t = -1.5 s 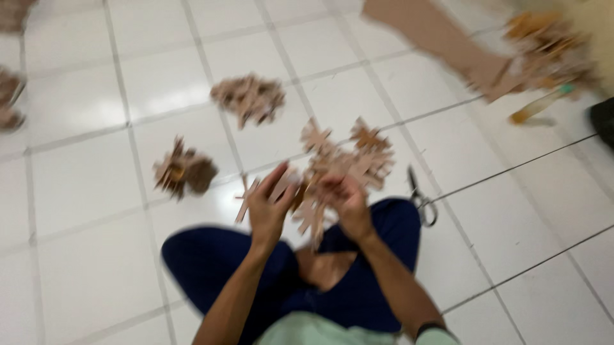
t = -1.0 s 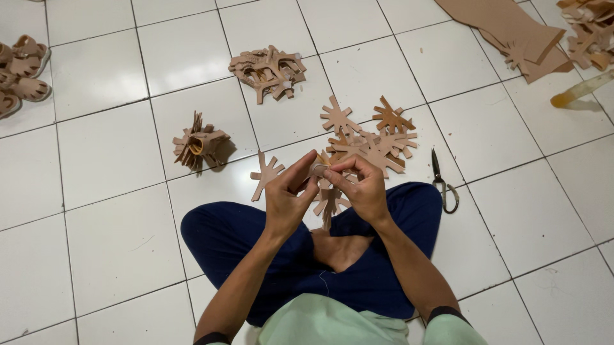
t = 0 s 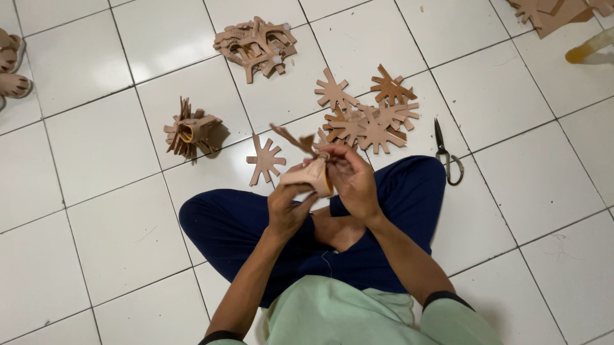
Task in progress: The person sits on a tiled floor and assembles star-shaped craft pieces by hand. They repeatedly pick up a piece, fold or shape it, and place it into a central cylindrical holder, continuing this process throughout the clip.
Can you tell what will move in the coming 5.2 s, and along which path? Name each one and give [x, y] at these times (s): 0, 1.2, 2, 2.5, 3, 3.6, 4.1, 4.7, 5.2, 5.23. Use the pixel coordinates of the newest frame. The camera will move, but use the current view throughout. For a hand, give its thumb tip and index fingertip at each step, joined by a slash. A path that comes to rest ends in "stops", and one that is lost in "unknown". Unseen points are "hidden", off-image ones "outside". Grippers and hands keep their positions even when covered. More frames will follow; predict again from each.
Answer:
tan leather star piece with looped strap: [309, 168] [186, 129] [191, 115] [185, 125] [188, 116] [185, 117] [183, 117] stops
left hand: [320, 193]/[313, 186] [191, 134]/[187, 140] [207, 135]/[203, 127] [214, 149]/[198, 137] [222, 130]/[206, 128] [209, 125]/[200, 127] [212, 129]/[203, 128] [266, 167]/[263, 154] [267, 141]/[259, 130] [267, 141]/[260, 130]
right hand: [325, 165]/[320, 150] [332, 193]/[328, 186] [317, 201]/[316, 192] [321, 205]/[320, 194] [321, 208]/[321, 197] [318, 209]/[320, 198] [321, 205]/[323, 195] [296, 199]/[295, 189] [280, 107]/[280, 99] [278, 100]/[278, 92]

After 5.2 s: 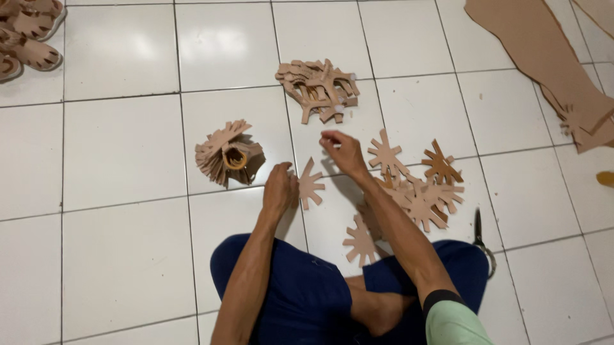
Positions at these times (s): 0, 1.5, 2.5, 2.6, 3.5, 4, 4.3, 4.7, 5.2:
branched tan leather strap: [323, 98] [336, 153] [348, 272] [345, 273] [340, 273] [382, 245] [391, 226] [391, 222] [393, 285]
star-shaped tan leather piece: [385, 153] [385, 153] [385, 153] [385, 153] [385, 153] [385, 153] [361, 147] [370, 188] [356, 277]
left hand: [295, 176]/[290, 163] [301, 153]/[310, 152] [337, 267]/[333, 248] [335, 272]/[332, 254] [331, 269]/[326, 266] [387, 207]/[382, 195] [375, 138]/[375, 125] [368, 170]/[374, 156] [348, 242]/[351, 236]
right hand: [319, 140]/[320, 130] [348, 161]/[346, 152] [339, 270]/[340, 253] [338, 271]/[340, 257] [339, 275]/[341, 260] [393, 212]/[389, 212] [394, 196]/[393, 198] [401, 190]/[400, 194] [371, 250]/[366, 254]

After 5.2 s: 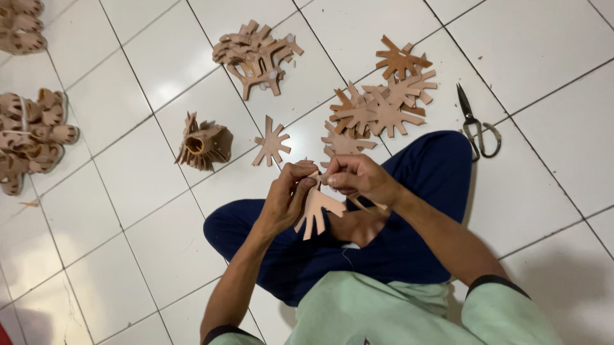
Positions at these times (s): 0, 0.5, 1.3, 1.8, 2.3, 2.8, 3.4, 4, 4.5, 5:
branched tan leather strap: [360, 200] [351, 226] [363, 213] [360, 202] [340, 191] [339, 192] [342, 191] [341, 176] [342, 170] [342, 167]
star-shaped tan leather piece: [316, 205] [307, 221] [324, 199] [326, 202] [319, 201] [318, 208] [327, 212] [323, 191] [323, 188] [327, 192]
left hand: [310, 179]/[312, 173] [303, 197]/[306, 193] [315, 179]/[311, 170] [322, 180]/[323, 176] [318, 177]/[314, 169] [320, 184]/[317, 174] [324, 190]/[323, 177] [311, 172]/[315, 159] [311, 171]/[306, 161] [314, 167]/[310, 160]
right hand: [331, 178]/[331, 183] [326, 195]/[329, 199] [327, 180]/[330, 177] [329, 176]/[333, 175] [326, 181]/[330, 176] [327, 192]/[327, 176] [334, 186]/[330, 177] [331, 176]/[330, 161] [328, 172]/[327, 157] [329, 164]/[331, 156]

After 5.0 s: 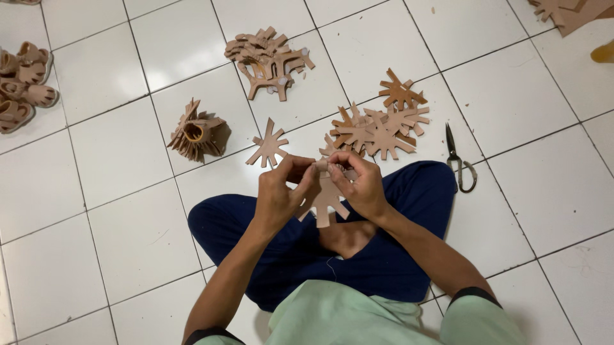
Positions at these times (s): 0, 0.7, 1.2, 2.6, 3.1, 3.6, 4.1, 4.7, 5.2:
branched tan leather strap: [340, 175] [329, 189] [319, 181] [314, 195] [304, 175] [304, 171] [310, 156] [318, 162] [319, 162]
star-shaped tan leather piece: [324, 196] [323, 211] [316, 203] [307, 213] [346, 213] [322, 201] [331, 182] [325, 190] [309, 133]
left hand: [314, 171]/[311, 163] [312, 182]/[312, 177] [294, 164]/[298, 161] [273, 169]/[285, 157] [280, 169]/[290, 157] [299, 166]/[291, 149] [306, 156]/[298, 126] [313, 169]/[310, 144] [334, 189]/[314, 166]
right hand: [328, 171]/[329, 164] [317, 191]/[321, 181] [313, 176]/[318, 171] [313, 197]/[311, 193] [335, 185]/[327, 179] [316, 179]/[317, 174] [334, 156]/[337, 151] [323, 168]/[327, 161] [329, 154]/[325, 142]

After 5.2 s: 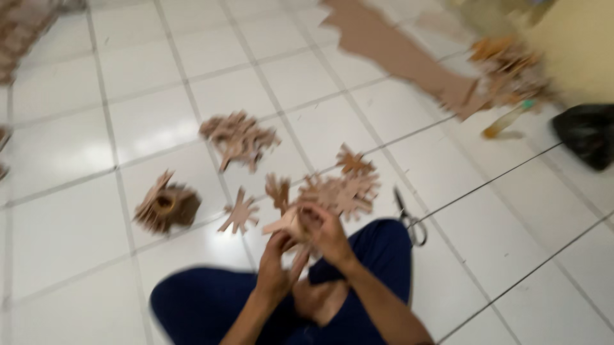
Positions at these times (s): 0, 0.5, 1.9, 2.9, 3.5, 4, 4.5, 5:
branched tan leather strap: [292, 223] [297, 247] [294, 256] [291, 254] [291, 256] [289, 257] [290, 257] [243, 232]
star-shaped tan leather piece: [281, 196] [280, 226] [284, 232] [279, 230] [278, 233] [276, 234] [274, 232] [230, 215]
left hand: [308, 248]/[288, 227] [290, 234]/[288, 234] [284, 248]/[282, 244] [282, 245]/[279, 240] [282, 249]/[280, 244] [281, 250]/[279, 245] [280, 248]/[278, 243] [234, 230]/[230, 224]
right hand: [300, 215]/[296, 204] [295, 236]/[290, 224] [293, 247]/[288, 238] [290, 240]/[287, 234] [290, 243]/[288, 237] [289, 243]/[286, 238] [290, 246]/[287, 236] [294, 255]/[292, 232]

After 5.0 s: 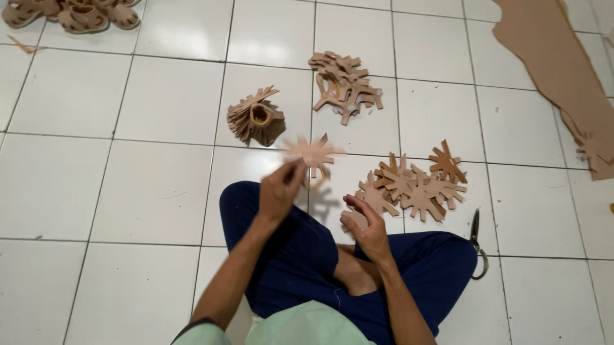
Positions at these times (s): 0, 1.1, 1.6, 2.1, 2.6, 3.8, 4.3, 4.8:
branched tan leather strap: [317, 174] [266, 109] [262, 104] stops
star-shaped tan leather piece: [311, 153] [256, 96] stops
branched tan leather strap: [334, 100] [334, 100] [334, 100] [318, 109] [353, 195] [355, 237] [407, 233] [403, 227]
star-shaped tan leather piece: [396, 175] [396, 175] [396, 175] [396, 175] [396, 175] [396, 175] [387, 171] [378, 167]
left hand: [301, 168]/[299, 161] [255, 101]/[251, 103] [296, 104]/[294, 100] [302, 115]/[299, 113] [346, 210]/[347, 200] [346, 226]/[346, 220] [396, 194]/[397, 181] [375, 158]/[371, 148]
right hand: [341, 219]/[348, 197] [332, 232]/[331, 217] [357, 207]/[357, 197] [341, 210]/[341, 201] [350, 191]/[355, 178] [342, 234]/[345, 232] [444, 218]/[440, 222] [426, 208]/[421, 208]

